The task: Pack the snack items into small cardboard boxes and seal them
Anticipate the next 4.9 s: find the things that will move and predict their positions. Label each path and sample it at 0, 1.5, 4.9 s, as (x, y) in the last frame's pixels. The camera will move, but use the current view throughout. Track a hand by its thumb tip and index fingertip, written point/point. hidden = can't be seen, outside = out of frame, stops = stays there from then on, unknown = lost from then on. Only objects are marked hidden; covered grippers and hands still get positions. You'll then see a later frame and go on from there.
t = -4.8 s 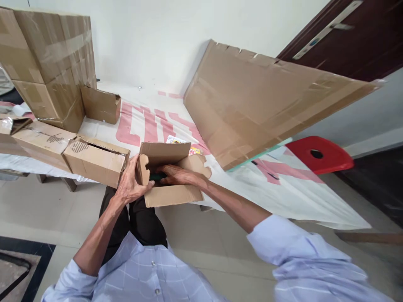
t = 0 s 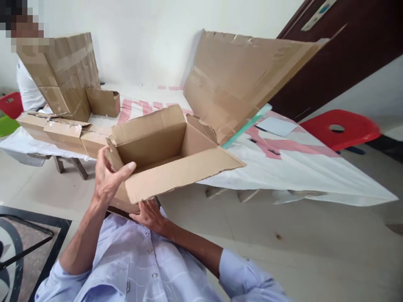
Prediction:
open cardboard box: (167, 155) (154, 159) (118, 116)
yellow snack box: (178, 133) (178, 133) (181, 118)
left hand: (133, 163)/(115, 148) (134, 181)/(129, 147) unknown
right hand: (132, 212)/(131, 201) (167, 179)/(166, 180) (180, 119)/(184, 114)

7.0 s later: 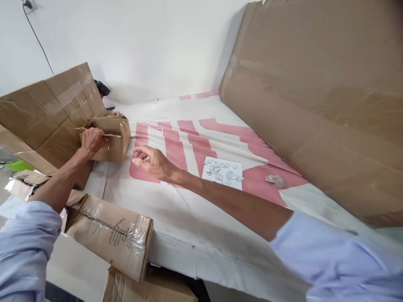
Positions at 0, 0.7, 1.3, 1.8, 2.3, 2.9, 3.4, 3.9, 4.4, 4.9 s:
open cardboard box: (108, 139) (111, 140) (111, 141) (111, 148) (110, 148) (117, 135) (115, 144) stops
small cardboard box with round stamp: (148, 290) (148, 290) (148, 290) (148, 290) (148, 290) (148, 290) (148, 290) (148, 290) (155, 301) outside
left hand: (107, 140)/(104, 139) (104, 140)/(100, 140) (102, 144)/(98, 146) (103, 154)/(101, 153) (103, 152)/(105, 147) (93, 210)/(98, 188) (84, 242)/(80, 210) (113, 247)/(102, 222) (111, 299)/(114, 287) outside/(126, 294)
right hand: (132, 161)/(131, 154) (143, 277)/(145, 202) (134, 283)/(149, 219) (142, 213)/(141, 178) (116, 157)/(127, 139) (126, 145)/(136, 134) (131, 155)/(132, 150) (173, 264)/(177, 207) outside/(179, 279) outside/(183, 301)

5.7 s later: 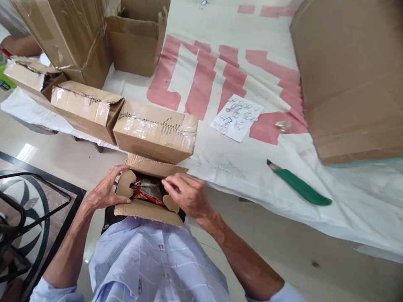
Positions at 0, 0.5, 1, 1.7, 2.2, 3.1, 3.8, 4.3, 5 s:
small cardboard box with round stamp: (151, 191) (152, 189) (153, 188) (171, 195) (172, 194) (161, 189) (157, 185) (173, 193) (173, 194)
red snack bag: (147, 191) (137, 187) (148, 189) hidden hidden hidden hidden hidden hidden
left hand: (130, 200)/(130, 168) (127, 191)/(130, 163) (121, 208)/(128, 165) (164, 223)/(158, 172) (177, 222)/(164, 175) (172, 221)/(158, 174) (170, 218)/(156, 174) (167, 221)/(163, 178) (167, 216)/(170, 191)
right hand: (164, 179)/(164, 184) (142, 196)/(137, 179) (147, 195)/(143, 184) (198, 181)/(192, 185) (165, 192)/(162, 196) (160, 192)/(156, 190) (158, 191)/(151, 184) (179, 182)/(174, 189) (174, 187)/(170, 192)

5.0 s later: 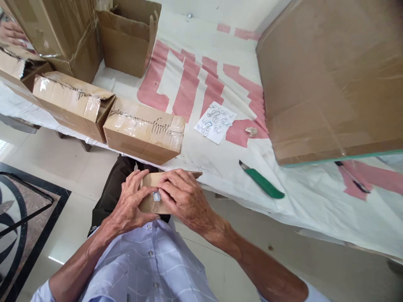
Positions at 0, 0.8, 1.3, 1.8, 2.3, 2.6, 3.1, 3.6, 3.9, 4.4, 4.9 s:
left hand: (155, 215)/(158, 189) (153, 215)/(159, 192) (158, 215)/(157, 189) (158, 217)/(159, 189) (159, 219)/(160, 191) (160, 221)/(161, 192) (159, 218)/(160, 190) (160, 220)/(161, 189) (160, 220)/(161, 188) (155, 214)/(157, 185) (150, 200)/(152, 177)
right hand: (162, 185)/(158, 191) (163, 187)/(159, 194) (162, 190)/(159, 198) (161, 192)/(159, 200) (162, 195)/(158, 200) (164, 196)/(159, 201) (162, 199)/(158, 201) (161, 193)/(158, 199) (163, 191)/(158, 197) (156, 191)/(155, 194) (160, 186)/(158, 193)

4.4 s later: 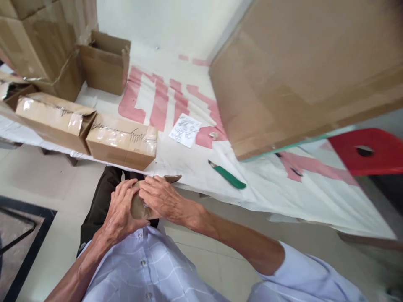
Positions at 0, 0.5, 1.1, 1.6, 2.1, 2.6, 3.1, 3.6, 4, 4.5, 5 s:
small cardboard box with round stamp: (147, 201) (149, 193) (147, 190) (145, 190) (148, 190) (139, 193) (131, 194) (135, 191) (138, 189) (139, 192) (136, 205)
left hand: (143, 219)/(143, 190) (138, 206)/(137, 183) (132, 202)/(128, 178) (130, 203)/(127, 178) (133, 211)/(131, 180) (125, 216)/(127, 184) (105, 213)/(98, 174) unknown
right hand: (142, 196)/(142, 199) (143, 190)/(143, 196) (199, 130)/(200, 133) (189, 133)/(186, 133) (192, 136)/(189, 138) (170, 160)/(168, 164) (150, 179)/(146, 175) (162, 174)/(157, 175) (168, 181)/(161, 185) (143, 195)/(143, 193) (139, 205)/(142, 200)

